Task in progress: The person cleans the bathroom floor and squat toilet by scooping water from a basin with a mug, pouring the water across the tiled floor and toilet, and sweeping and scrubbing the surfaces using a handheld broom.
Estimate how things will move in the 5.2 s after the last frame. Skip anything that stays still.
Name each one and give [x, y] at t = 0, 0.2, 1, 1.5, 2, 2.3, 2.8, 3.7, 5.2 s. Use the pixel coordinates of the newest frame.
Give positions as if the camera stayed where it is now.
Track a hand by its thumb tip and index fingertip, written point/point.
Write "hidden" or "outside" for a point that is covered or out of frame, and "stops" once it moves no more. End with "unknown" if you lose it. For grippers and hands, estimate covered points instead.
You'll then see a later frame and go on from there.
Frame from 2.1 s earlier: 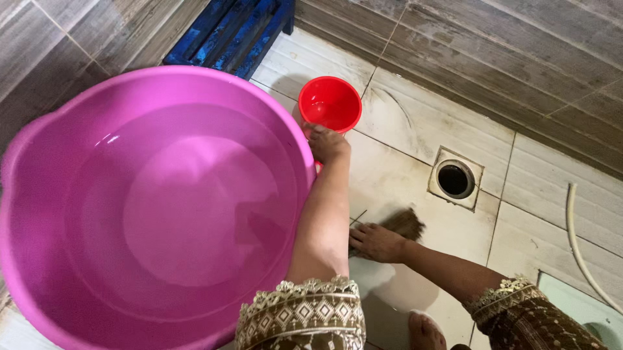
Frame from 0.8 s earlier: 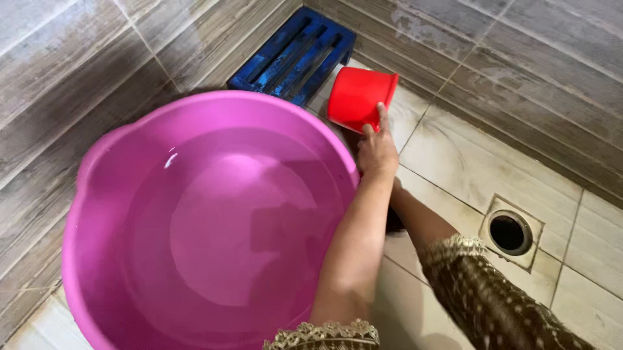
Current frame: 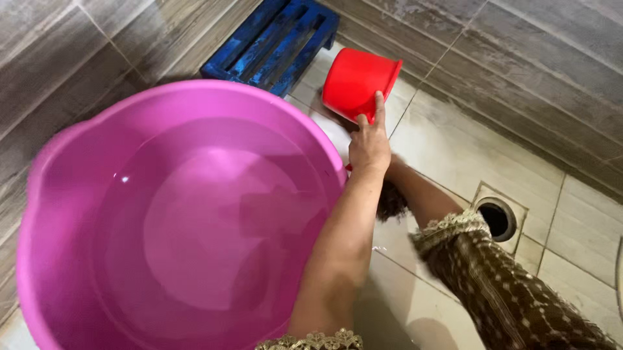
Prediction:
red plastic mug: [360, 85] [362, 84] [407, 100] [406, 103] [411, 113] [417, 110] [422, 118] [437, 118] [303, 139]
handheld stick broom: [383, 173] [385, 169] [416, 173] [408, 189] [422, 205] [409, 218] [385, 277] [389, 274] [446, 211]
left hand: [377, 135]/[376, 92] [378, 133]/[378, 92] [393, 149]/[419, 118] [388, 153]/[418, 119] [388, 161]/[421, 129] [390, 158]/[424, 131] [393, 157]/[425, 139] [424, 149]/[418, 108] [267, 194]/[265, 167]
right hand: [373, 159]/[383, 146] [373, 159]/[383, 144] [404, 170]/[422, 154] [396, 192]/[412, 179] [409, 212]/[424, 193] [406, 225]/[421, 212] [382, 285]/[390, 265] [389, 284]/[397, 266] [444, 221]/[455, 204]

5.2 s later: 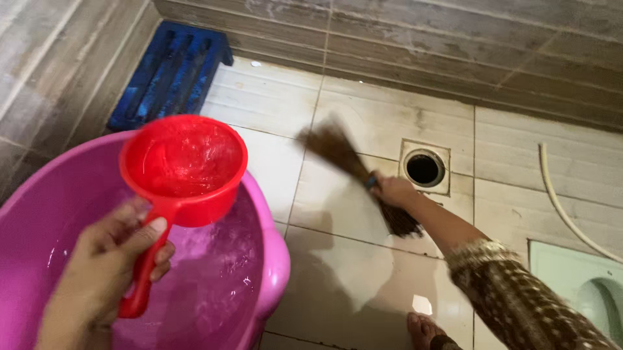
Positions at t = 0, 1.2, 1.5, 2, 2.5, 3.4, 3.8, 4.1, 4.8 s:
red plastic mug: [185, 167] [371, 112] [378, 123] [381, 117] [379, 128] [352, 136] [350, 136] [359, 137] [470, 175]
handheld stick broom: [371, 181] [413, 158] [450, 173] [492, 190] [513, 245] [503, 234] [498, 237] [506, 256] [555, 294]
left hand: [162, 228]/[160, 204] [377, 131]/[372, 123] [400, 148]/[375, 133] [384, 152]/[377, 124] [369, 156]/[367, 140] [338, 168]/[325, 151] [347, 166]/[321, 149] [354, 162]/[345, 167] [469, 204]/[468, 205]
right hand: [371, 191]/[377, 172] [411, 164]/[424, 153] [449, 179]/[460, 170] [485, 196]/[496, 189] [505, 247]/[516, 244] [499, 244]/[507, 227] [493, 247]/[496, 228] [497, 263]/[508, 244] [523, 286]/[539, 282]

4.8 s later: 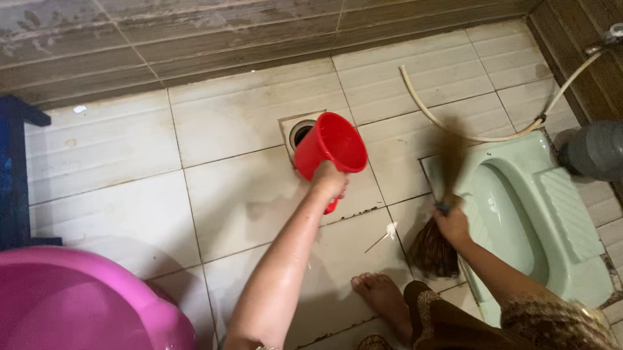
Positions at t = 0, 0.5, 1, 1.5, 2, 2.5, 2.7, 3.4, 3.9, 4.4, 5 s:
red plastic mug: [330, 146] [343, 134] [348, 116] [387, 83] [392, 55] [309, 70] [258, 99] [204, 113] [193, 97] [227, 99] [282, 112]
handheld stick broom: [443, 207] [406, 192] [402, 170] [426, 155] [444, 134] [331, 187] [362, 168] [298, 175] [301, 154] [364, 130] [345, 203]
left hand: [342, 174]/[342, 175] [354, 165]/[351, 164] [366, 144]/[354, 138] [403, 110]/[391, 102] [404, 88]/[394, 81] [306, 105]/[305, 105] [265, 135]/[266, 131] [222, 146]/[214, 143] [223, 141]/[217, 133] [249, 144]/[244, 135] [284, 157]/[281, 148]
right hand: [419, 214]/[430, 201] [394, 197]/[403, 170] [401, 178]/[405, 152] [429, 153]/[446, 134] [438, 131]/[460, 115] [357, 193]/[340, 168] [367, 171]/[365, 160] [297, 178]/[292, 164] [304, 161]/[303, 146] [353, 134]/[365, 126] [352, 209]/[353, 195]

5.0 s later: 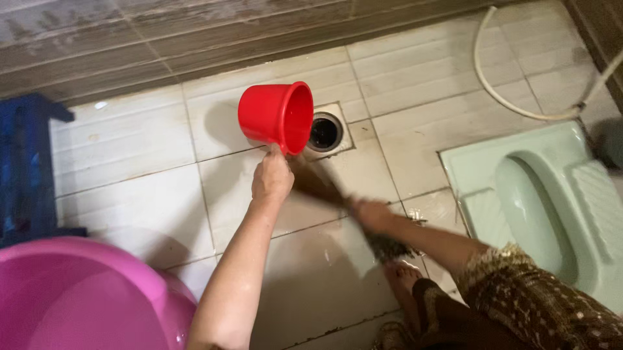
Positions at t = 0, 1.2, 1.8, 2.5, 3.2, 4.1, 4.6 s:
red plastic mug: [276, 117] [289, 46] outside outside outside outside [8, 254]
handheld stick broom: [350, 204] [426, 144] [330, 151] [257, 199] stops
left hand: [279, 163]/[276, 154] [277, 112]/[283, 102] [123, 309]/[129, 304] outside outside outside [93, 293]/[75, 289]
right hand: [355, 212]/[356, 197] [423, 142]/[443, 136] [324, 163]/[327, 140] outside outside/[77, 349] outside [198, 217]/[190, 190]

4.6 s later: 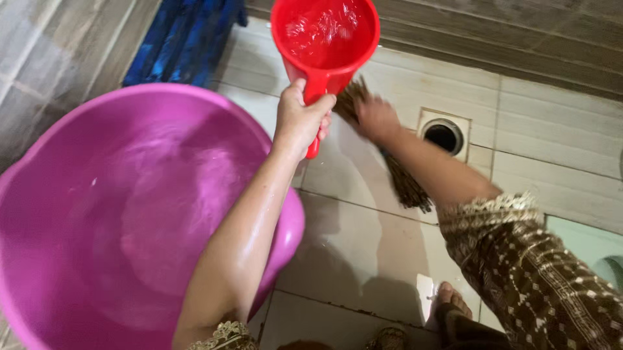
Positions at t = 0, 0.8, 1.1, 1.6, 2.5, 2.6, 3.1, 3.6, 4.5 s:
red plastic mug: [324, 37] [462, 73] [522, 73] [606, 82] outside [617, 92] [619, 94] outside outside
handheld stick broom: [385, 144] [479, 153] [522, 155] [574, 177] stops
left hand: [335, 97]/[324, 89] [456, 110]/[446, 106] [516, 107]/[503, 106] [591, 111]/[576, 105] [600, 123]/[588, 120] [594, 123]/[582, 119] [593, 118]/[581, 119] outside outside
right hand: [351, 123]/[359, 100] [471, 156]/[490, 154] [520, 161]/[537, 157] [570, 177]/[588, 173] outside outside outside outside outside

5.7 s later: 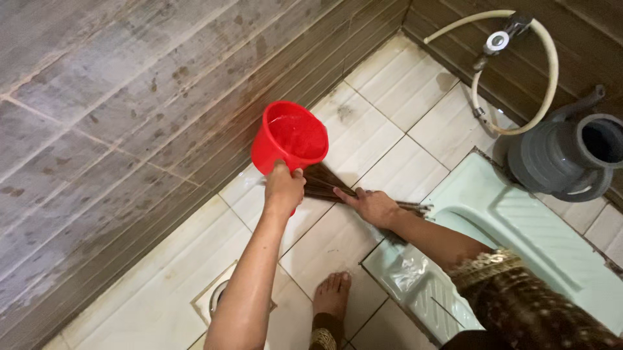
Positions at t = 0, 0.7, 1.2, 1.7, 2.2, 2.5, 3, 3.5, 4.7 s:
red plastic mug: [289, 138] [307, 111] [321, 104] [369, 48] [401, 23] [370, 41] [372, 83] [363, 118] [346, 123]
handheld stick broom: [355, 197] [373, 166] [391, 147] [389, 133] [404, 120] [405, 109] [405, 124] [426, 171] [413, 215]
left hand: [299, 170]/[294, 173] [322, 153]/[314, 141] [334, 150]/[327, 140] [374, 101]/[370, 92] [384, 72]/[388, 51] [377, 93]/[371, 84] [370, 116]/[369, 118] [364, 151]/[359, 153] [332, 174]/[326, 175]
right hand: [361, 205]/[334, 187] [374, 176]/[357, 152] [386, 157]/[395, 127] [384, 139]/[396, 111] [396, 124]/[406, 103] [397, 111]/[410, 100] [398, 120]/[409, 121] [417, 167]/[433, 168] [411, 215]/[426, 210]

